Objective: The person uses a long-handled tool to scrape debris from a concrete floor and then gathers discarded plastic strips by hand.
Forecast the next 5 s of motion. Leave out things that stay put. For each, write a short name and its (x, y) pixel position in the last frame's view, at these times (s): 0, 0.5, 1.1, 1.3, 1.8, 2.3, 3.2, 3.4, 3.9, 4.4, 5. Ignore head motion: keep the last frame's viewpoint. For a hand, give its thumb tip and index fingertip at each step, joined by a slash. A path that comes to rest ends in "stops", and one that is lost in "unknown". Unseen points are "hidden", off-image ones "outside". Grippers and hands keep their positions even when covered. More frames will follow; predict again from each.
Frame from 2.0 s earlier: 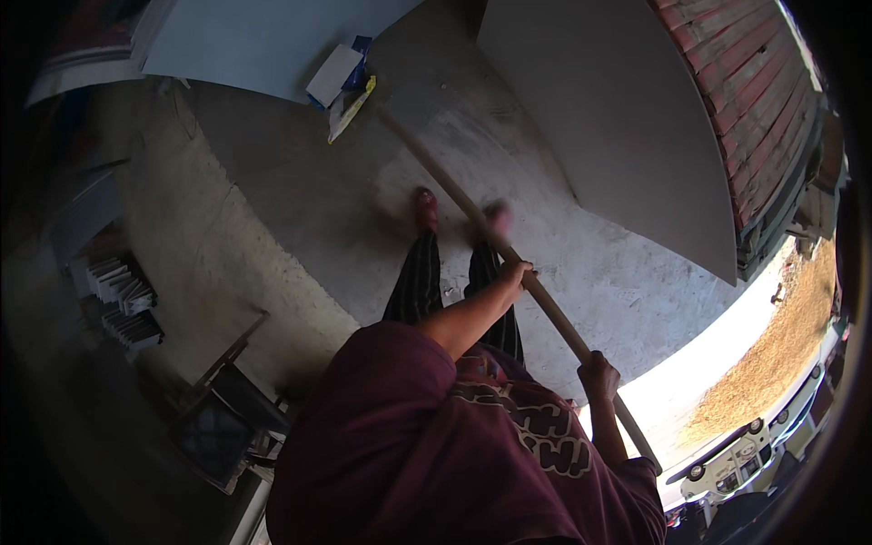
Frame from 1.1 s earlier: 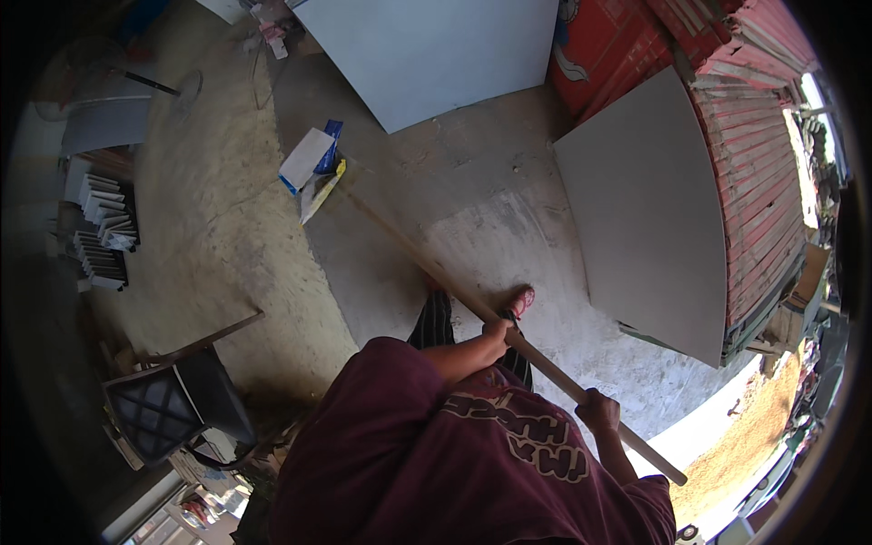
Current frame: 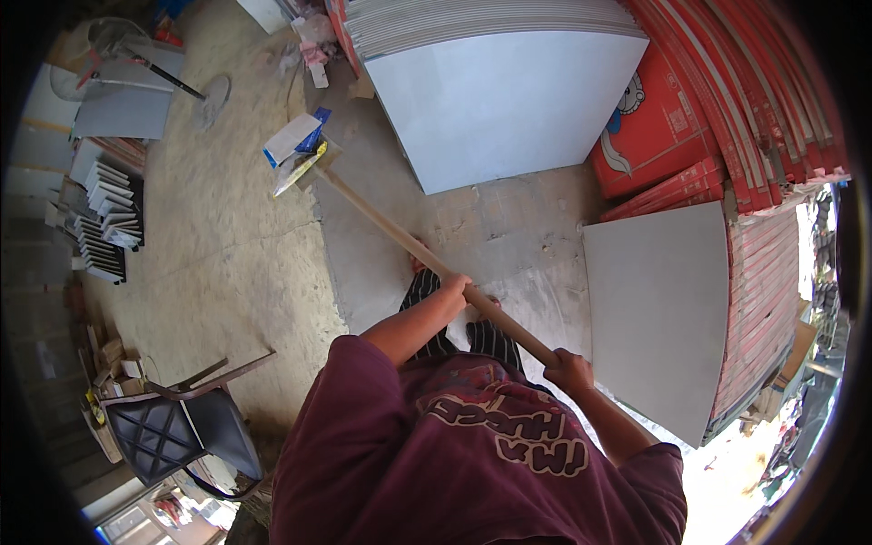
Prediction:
long wooden-handled hoe: (443, 272) (370, 153) (353, 102) (354, 100) (358, 111) (386, 201) (527, 342) (536, 361) (582, 352) (616, 332) (579, 270)
blue, white and yellow packaging scraps: (296, 150) (269, 25) (299, 2) (299, 2) (299, 2) (299, 2) hidden hidden hidden hidden hidden
left hand: (469, 278)/(465, 277) (374, 145)/(370, 146) (358, 94)/(356, 97) (357, 91)/(356, 95) (366, 105)/(366, 107) (385, 186)/(384, 194) (496, 303)/(493, 312) (513, 322)/(510, 329) (566, 322)/(565, 324) (590, 304)/(589, 317) (645, 217)/(631, 212)
right hand: (549, 371)/(554, 358) (417, 219)/(424, 224) (386, 155)/(391, 158) (370, 135)/(376, 140) (375, 146)/(380, 152) (522, 333)/(527, 323) (615, 412)/(614, 400) (615, 438)/(614, 421) (654, 434)/(661, 423) (680, 378)/(686, 373) (595, 236)/(599, 223)

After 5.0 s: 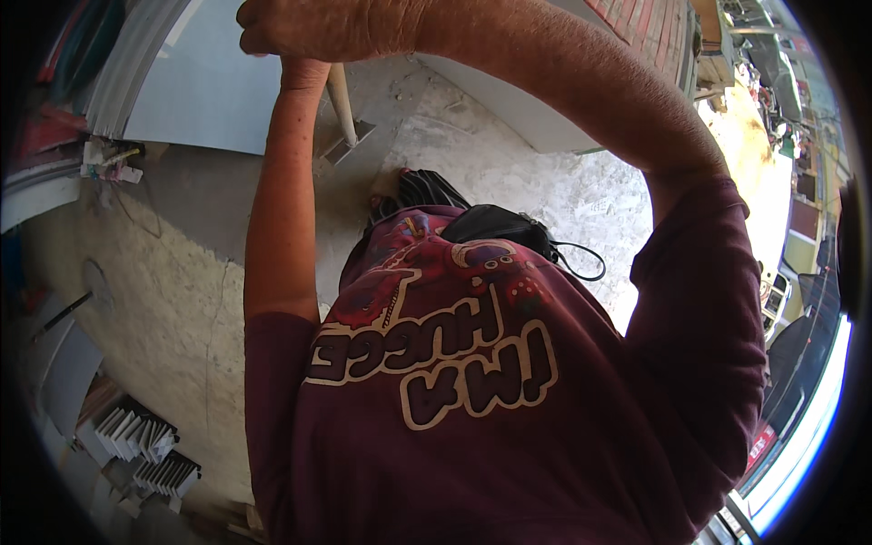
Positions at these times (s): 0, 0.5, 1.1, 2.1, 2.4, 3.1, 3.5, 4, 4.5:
long wooden-handled hoe: (334, 75) (281, 73) (301, 82) (349, 29) (345, 39) (334, 43) (318, 62) (289, 94) (321, 79)
left hand: outside (255, 29)/(252, 45) (263, 14)/(258, 32) (240, 91)/(244, 92) (239, 89)/(242, 89) (205, 105)/(201, 109) (186, 144)/(181, 150) (110, 200)/(118, 226) (145, 185)/(149, 210)
right hand: (299, 40)/(294, 30) (303, 107)/(308, 80) (314, 120)/(304, 106) (359, 49)/(349, 47) (359, 58)/(352, 57) (339, 67)/(335, 67) (324, 86)/(320, 84) (299, 123)/(291, 123) (332, 103)/(322, 102)

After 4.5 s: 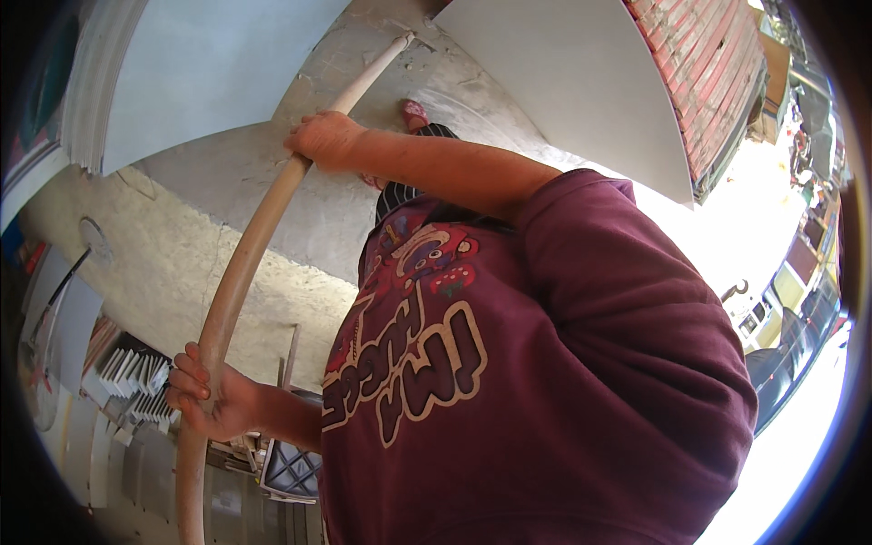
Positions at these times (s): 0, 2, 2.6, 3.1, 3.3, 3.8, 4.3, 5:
long wooden-handled hoe: (292, 174) (330, 267) (531, 209) (533, 252) (491, 236) (382, 271) (317, 249) (345, 89)
left hand: (185, 397)/(196, 406) (361, 233)/(359, 215) (638, 258)/(642, 229) (584, 205)/(578, 189) (521, 159)/(505, 152) (461, 190)/(440, 187) (367, 176)/(351, 178) (384, 59)/(376, 60)
right hand: (312, 157)/(301, 155) (404, 339)/(382, 320) (654, 346)/(687, 309) (687, 426)/(694, 386) (677, 453)/(685, 407) (471, 536)/(495, 501) (427, 513)/(499, 403) outside

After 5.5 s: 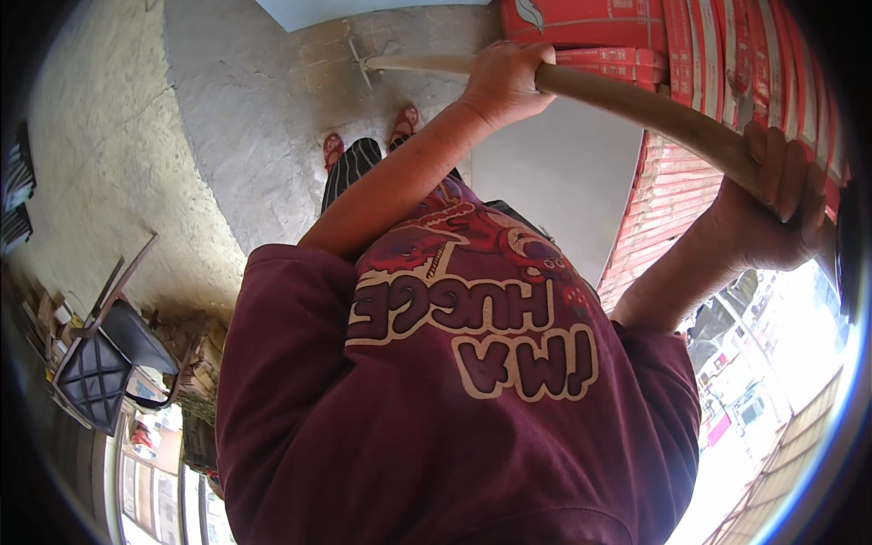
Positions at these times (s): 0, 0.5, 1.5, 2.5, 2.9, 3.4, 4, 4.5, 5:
long wooden-handled hoe: (531, 75) (486, 116) (458, 257) (462, 293) (451, 281) (438, 247) (425, 217) (417, 223) (427, 240)
clump of gray dusty debris: hidden hidden hidden hidden hidden (504, 188) (504, 188) (513, 168) (524, 190)
left hand: (551, 79)/(542, 72) (520, 113)/(511, 104) (472, 269)/(473, 262) (461, 272)/(459, 273) (450, 260)/(447, 260) (437, 229)/(434, 228) (425, 199)/(425, 202) (421, 211)/(420, 212) (432, 235)/(427, 232)
right hand: (818, 212)/(798, 220) (784, 298)/(767, 267) (500, 336)/(512, 312) (496, 371)/(499, 366) (480, 355)/(482, 351) (460, 322)/(465, 316) (445, 293)/(449, 288) (433, 296)/(437, 291) (448, 314)/(451, 309)

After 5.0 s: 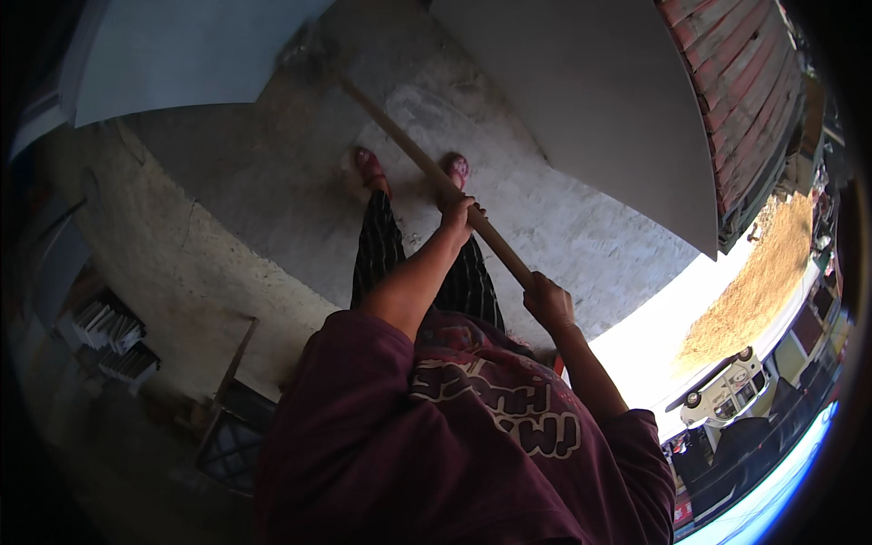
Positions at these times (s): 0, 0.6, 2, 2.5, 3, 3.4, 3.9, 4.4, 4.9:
long wooden-handled hoe: (466, 208) (482, 241) (237, 177) (178, 149) (118, 145) (96, 144) (114, 159) (129, 141) (96, 146)
clump of gray dusty debris: (300, 54) (185, 233) (54, 261) (38, 229) hidden hidden hidden hidden hidden
left hand: (474, 199)/(470, 199) (485, 224)/(484, 226) (253, 151)/(259, 151) (196, 130)/(202, 130) (132, 128)/(135, 129) (107, 127)/(109, 129) (128, 141)/(129, 144) (125, 132)/(128, 132) (88, 148)/(93, 141)
right hand: (531, 290)/(534, 281) (567, 307)/(569, 298) (297, 209)/(297, 185) (202, 157)/(206, 137) (117, 161)/(126, 153) (92, 161)/(101, 158) (106, 172)/(113, 158) (98, 180)/(90, 172) (68, 173)/(61, 156)

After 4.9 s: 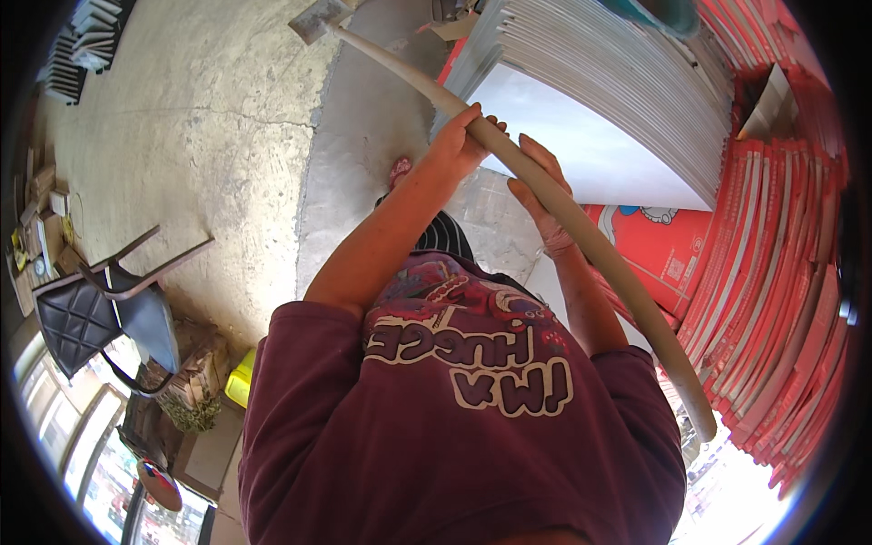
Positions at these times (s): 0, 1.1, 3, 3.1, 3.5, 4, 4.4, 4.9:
long wooden-handled hoe: (480, 129) outside hidden hidden hidden hidden hidden hidden
left hand: (476, 106)/(482, 114) (173, 135)/(180, 131) unknown

